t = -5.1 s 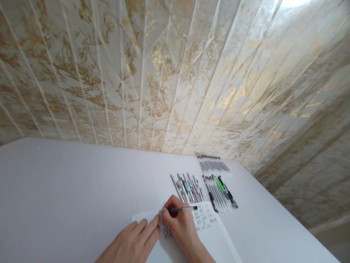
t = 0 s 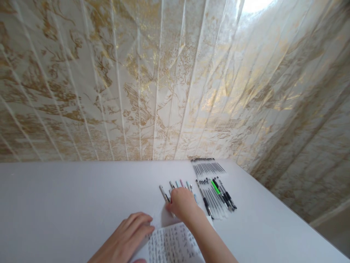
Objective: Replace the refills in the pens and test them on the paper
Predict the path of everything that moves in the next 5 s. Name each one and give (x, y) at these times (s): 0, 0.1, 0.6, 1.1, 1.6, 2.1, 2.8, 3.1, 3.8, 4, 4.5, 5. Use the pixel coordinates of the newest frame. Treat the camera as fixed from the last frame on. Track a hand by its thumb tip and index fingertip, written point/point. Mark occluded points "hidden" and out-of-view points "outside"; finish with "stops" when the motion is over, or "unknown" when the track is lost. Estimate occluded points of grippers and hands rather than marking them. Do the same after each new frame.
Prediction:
white and grey patterned pen: (166, 197) (162, 201) (165, 206) (149, 195) (148, 192) (148, 194) (139, 186) (144, 189) (148, 193) (148, 194) (150, 195) (151, 196)
black ink refill: hidden hidden (167, 191) (169, 188) (173, 187) (172, 188) (146, 177) (152, 182) (158, 189) (159, 189) hidden hidden
right hand: (172, 205)/(172, 201) (169, 208)/(170, 205) (172, 197)/(172, 198) (178, 187)/(175, 194) (186, 184)/(183, 192) (186, 185)/(184, 193) (182, 194)/(179, 198) (180, 198)/(176, 198) (168, 189)/(164, 189) (165, 191)/(160, 192) (162, 192)/(160, 195) (162, 188)/(165, 198)

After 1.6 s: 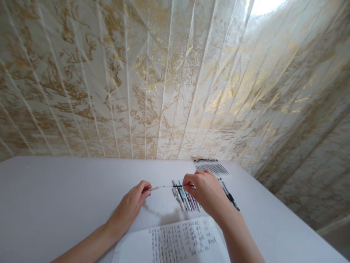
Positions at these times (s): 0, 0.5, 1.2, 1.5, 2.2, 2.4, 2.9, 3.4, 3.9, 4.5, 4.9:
white and grey patterned pen: (152, 189) (152, 191) (144, 183) (148, 186) (152, 190) (152, 191) (155, 193) stops
black ink refill: (177, 186) (176, 187) (150, 175) (156, 180) (162, 187) (163, 187) hidden hidden hidden hidden hidden
left hand: (149, 192)/(150, 194) (149, 193)/(150, 195) (143, 185)/(145, 186) (147, 189)/(148, 190) (150, 192)/(151, 194) (150, 192)/(151, 195) stops
right hand: (189, 183)/(186, 191) (189, 184)/(188, 192) (185, 193)/(182, 197) (183, 197)/(179, 197) (172, 187)/(168, 187) (169, 189)/(165, 189) (166, 190)/(164, 193) (166, 186)/(168, 196) (164, 189)/(167, 198) (166, 191)/(167, 195) (165, 194)/(166, 198)

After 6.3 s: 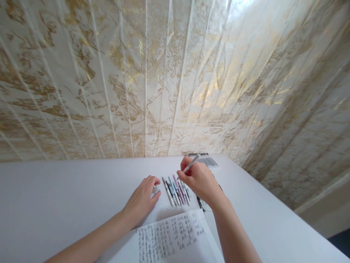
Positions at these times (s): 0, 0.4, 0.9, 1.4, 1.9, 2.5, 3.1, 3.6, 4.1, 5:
white and grey patterned pen: (189, 166) (156, 218) (153, 231) (151, 234) (150, 234) (150, 234) (152, 234) (161, 228) (147, 252) (151, 217)
clear pen cap with tip cone: (155, 191) (123, 209) (116, 227) (119, 230) (119, 231) (119, 230) (119, 230) (119, 224) (118, 218) (137, 226)
left hand: (158, 192)/(160, 188) (127, 206)/(124, 213) (122, 221)/(127, 223) (120, 232)/(126, 232) (121, 231)/(126, 233) (121, 230)/(126, 232) (122, 230)/(126, 232) (124, 224)/(131, 220) (124, 205)/(125, 216) (129, 218)/(147, 214)
right hand: (181, 174)/(181, 175) (143, 216)/(135, 215) (142, 235)/(142, 237) (141, 239)/(141, 243) (140, 239)/(141, 243) (141, 238)/(142, 243) (141, 240)/(143, 242) (148, 227)/(149, 232) (138, 238)/(138, 240) (146, 219)/(144, 220)

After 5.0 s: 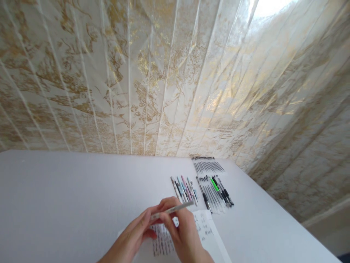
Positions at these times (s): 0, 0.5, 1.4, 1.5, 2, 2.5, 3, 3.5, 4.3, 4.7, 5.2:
white and grey patterned pen: (173, 210) (231, 186) (227, 193) stops
white pen with dark print: (176, 189) (176, 189) (173, 187) (166, 190) (150, 191) (149, 191) (144, 184) (143, 184) (148, 185) stops
black ink refill: hidden hidden (178, 187) (178, 187) (178, 187) (171, 190) (167, 180) (169, 181) (156, 181) (159, 185) (160, 183)
small clear pen cap with tip cone: hidden hidden hidden hidden hidden hidden (178, 189) (178, 189) (176, 185) (174, 180) (167, 181)
left hand: (148, 210)/(162, 208) (153, 217)/(161, 219) (147, 214)/(154, 216) (150, 214)/(159, 207) (151, 195)/(154, 196) (150, 192)/(154, 195) (144, 185)/(148, 186) (144, 185)/(148, 186) (147, 188)/(150, 193) (149, 190)/(153, 191) (149, 190)/(154, 189)
right hand: (164, 211)/(162, 212) (230, 188)/(233, 195) (179, 193)/(179, 194) (176, 196)/(174, 198) (190, 193)/(188, 193) (183, 196)/(180, 198) (185, 183)/(183, 186) (188, 182)/(186, 185) (181, 182)/(175, 184) (176, 182)/(172, 181) (167, 185)/(163, 184)

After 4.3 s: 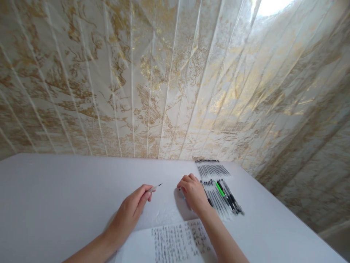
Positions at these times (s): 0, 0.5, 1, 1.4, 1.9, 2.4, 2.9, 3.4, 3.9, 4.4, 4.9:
white pen with dark print: (151, 190) (151, 194) (154, 192) (157, 194) (156, 197) (154, 201) (155, 201) (157, 205) (173, 238) stops
small clear pen cap with tip cone: (180, 189) (177, 185) (170, 186) (165, 190) hidden hidden hidden hidden (143, 196) stops
left hand: (150, 193)/(153, 198) (151, 195)/(156, 196) (152, 195)/(157, 194) (153, 196)/(158, 197) (153, 199)/(158, 198) (152, 200)/(158, 199) (153, 201)/(159, 199) (153, 202)/(161, 193) (143, 197)/(153, 186) (143, 199)/(153, 191) (144, 198)/(153, 192)
right hand: (185, 186)/(178, 189) (179, 187)/(176, 185) (170, 190)/(166, 189) (165, 192)/(163, 193) (164, 195)/(164, 197) (164, 196)/(165, 204) (164, 200)/(165, 202) (169, 204)/(170, 208) (161, 236)/(159, 236) (160, 241)/(160, 245) (161, 241)/(161, 244)

